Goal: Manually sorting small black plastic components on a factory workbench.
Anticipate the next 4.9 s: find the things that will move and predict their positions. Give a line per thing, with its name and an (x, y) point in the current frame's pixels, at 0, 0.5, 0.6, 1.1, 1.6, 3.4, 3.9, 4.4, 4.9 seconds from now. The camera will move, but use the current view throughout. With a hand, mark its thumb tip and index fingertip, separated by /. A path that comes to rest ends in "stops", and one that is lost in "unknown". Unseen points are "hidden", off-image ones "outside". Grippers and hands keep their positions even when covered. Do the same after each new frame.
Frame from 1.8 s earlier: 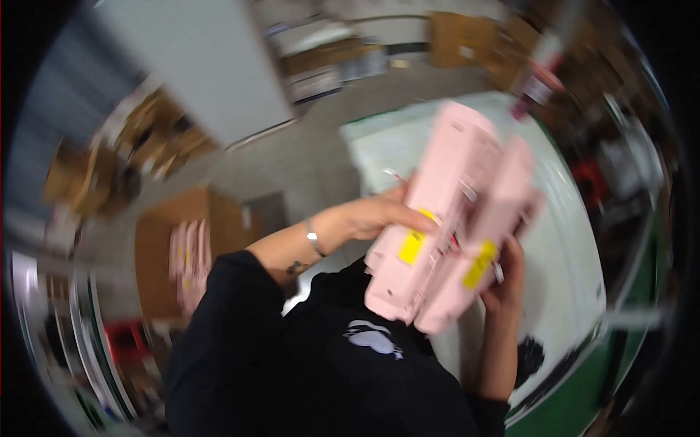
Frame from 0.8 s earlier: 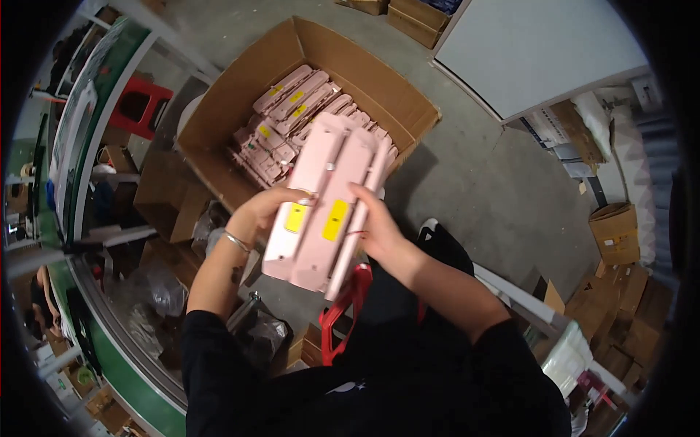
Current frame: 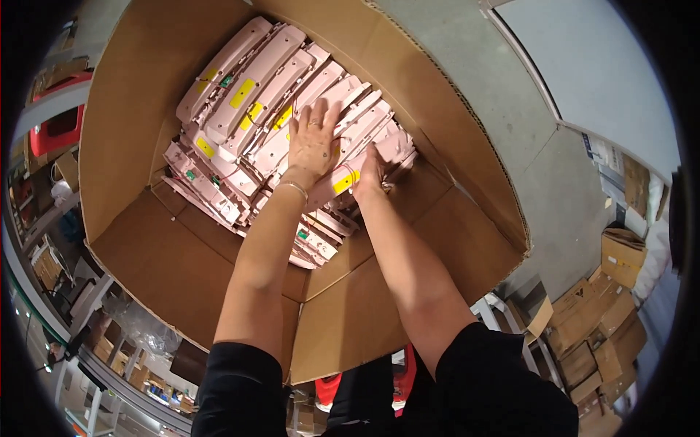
stack of pink plastic housings: (352, 164) (352, 180) (361, 184) (361, 184) (361, 184) hidden hidden hidden hidden
clear plastic bag of black parts: (189, 296) (189, 296) (189, 296) (189, 296) (189, 296) (315, 372) (316, 366) (324, 360) (323, 401)
left hand: (337, 140)/(340, 103) (342, 214)/(310, 183) (329, 276)/(291, 248) (418, 364)/(428, 355) (424, 358)/(410, 343) (360, 398)/(354, 396) (360, 396)/(354, 393) (350, 384)/(339, 377) outside
right hand: (370, 145)/(373, 148) (362, 170)/(368, 155) (380, 185)/(374, 173) (483, 261)/(473, 244) (277, 345)/(253, 333) (220, 271)/(221, 271) (226, 259)/(228, 257) (245, 281)/(254, 280) (335, 412)/(333, 405)

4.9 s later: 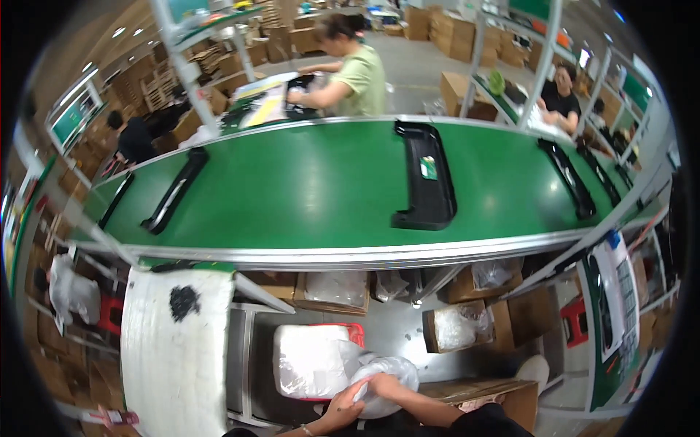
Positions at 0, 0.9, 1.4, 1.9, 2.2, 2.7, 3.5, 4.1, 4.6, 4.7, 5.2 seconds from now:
clear plastic bag of black parts: (380, 382) (125, 355) stops
left hand: (361, 401)/(368, 375) (106, 379)/(88, 351) (149, 401)/(135, 392) (190, 315)/(178, 306) (186, 288)/(181, 283) (189, 298)/(188, 294) (183, 298)/(181, 294) (175, 306)/(174, 303) (189, 315)/(180, 305) (190, 317)/(179, 306) (200, 320)/(183, 299)
right hand: (367, 383)/(369, 382) (210, 422)/(201, 414) (247, 381)/(241, 375) (223, 249)/(225, 231) (203, 204)/(200, 206) (226, 276)/(215, 269) (226, 274)/(218, 269) stops

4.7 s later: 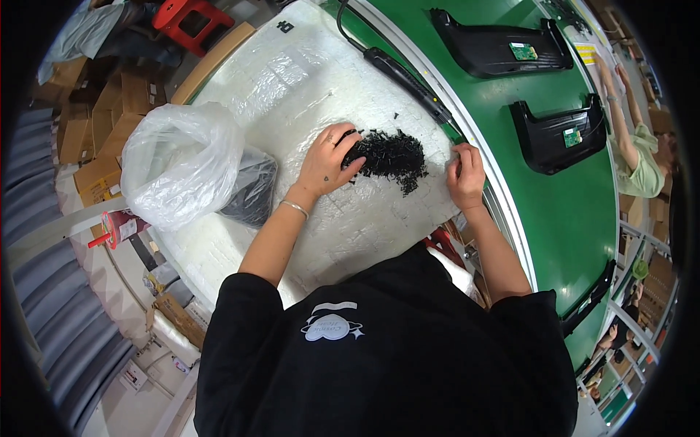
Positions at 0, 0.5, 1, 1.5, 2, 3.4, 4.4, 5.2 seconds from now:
left hand: (364, 164)/(360, 135) (376, 178)/(375, 133) (356, 171)/(352, 154) (361, 133)/(356, 117) (345, 155)/(340, 145) (338, 162)/(340, 154) (338, 154)/(343, 148) (350, 146)/(349, 140)

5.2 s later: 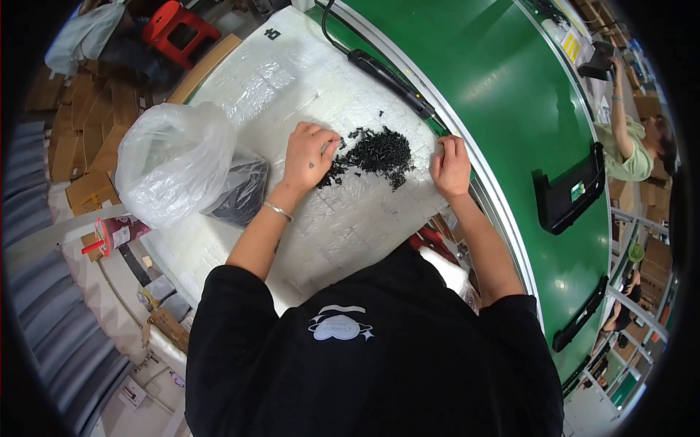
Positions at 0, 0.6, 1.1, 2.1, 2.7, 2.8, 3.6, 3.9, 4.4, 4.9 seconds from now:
clear plastic bag of black parts: (188, 166) (188, 166) (188, 166) (188, 166) (188, 166) (188, 166) (188, 166) (188, 166) (199, 203) (201, 177)
handful of small black parts: (334, 166) (316, 168) (322, 168) (313, 167) (317, 168) (317, 168) (280, 155) (269, 200) (160, 167) (203, 193)
left hand: (337, 146)/(336, 141) (331, 177)/(323, 154) (353, 188)/(331, 142) (326, 162)/(319, 147) (327, 171)/(325, 168) (332, 167)/(325, 169) (276, 127)/(279, 141) (262, 161)/(260, 182) (154, 140)/(153, 157) (190, 183)/(199, 178)
right hand: (440, 156)/(441, 142) (440, 154)/(442, 140) (441, 156)/(443, 142) (441, 158)/(441, 143) (430, 166)/(435, 151) (430, 163)/(436, 149) (432, 156)/(436, 142) (410, 146)/(412, 131) (231, 194)/(226, 186) (314, 326)/(298, 334)

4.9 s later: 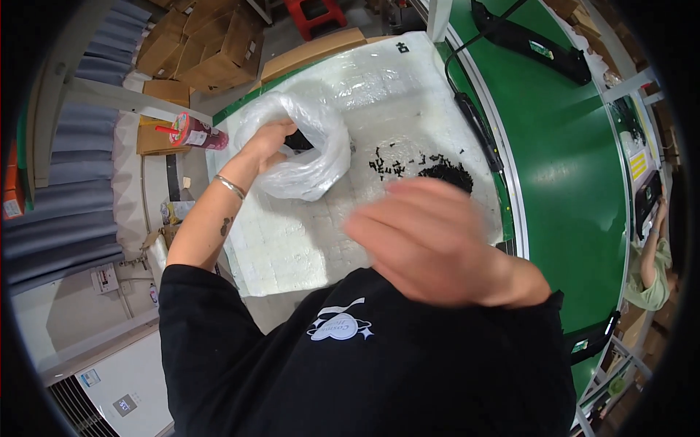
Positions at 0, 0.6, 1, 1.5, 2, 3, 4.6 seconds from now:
handful of small black parts: (295, 139) (307, 123) (307, 123) (307, 123) (307, 123) (307, 123) hidden
handful of small black parts: (392, 166) (392, 166) (405, 161) (399, 157) (392, 158) (380, 166) (357, 226)
left hand: (292, 124)/(300, 125) (398, 195)/(368, 137) (411, 186)/(414, 163) (409, 171)/(410, 166) (407, 169)/(403, 166) (381, 158)/(387, 167) (371, 209)/(375, 215)
right hand: (373, 247)/(369, 238) (472, 226)/(469, 210) (434, 201)/(431, 189) (423, 166)/(426, 162) (425, 163)/(427, 160) (466, 150)/(469, 144) (382, 220)/(384, 206)

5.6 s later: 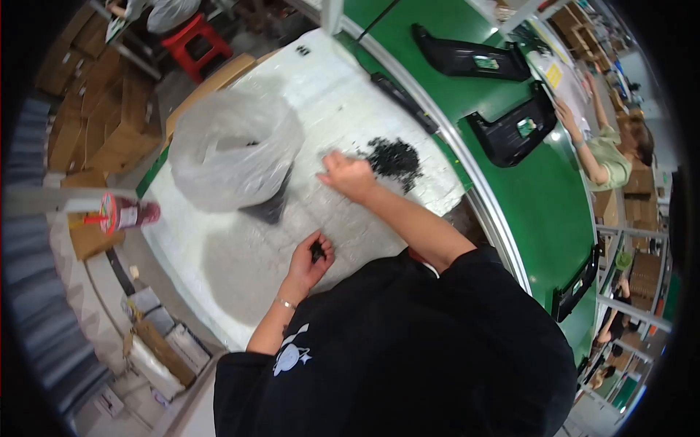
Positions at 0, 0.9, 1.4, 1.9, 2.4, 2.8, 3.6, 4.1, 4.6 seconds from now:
clear plastic bag of black parts: (237, 153) (237, 153) (237, 153) (237, 153) (222, 198) (212, 191) stops
handful of small black parts: (317, 251) (313, 228) (315, 229) (273, 202) (216, 163) hidden hidden hidden hidden
left hand: (317, 230)/(318, 241) (314, 208)/(314, 216) (312, 206)/(322, 206) (303, 193)/(299, 227) (218, 137)/(221, 144) (262, 200)/(261, 184) (337, 198)/(346, 203) (355, 181)/(358, 171) (349, 185)/(351, 180)
right hand: (320, 179)/(329, 162) (323, 187)/(326, 183) (311, 208)/(317, 206) (314, 138)/(313, 126) (231, 149)/(217, 133) (384, 194)/(384, 189) (363, 196)/(363, 185) (372, 164)/(366, 154) (369, 160)/(366, 154)

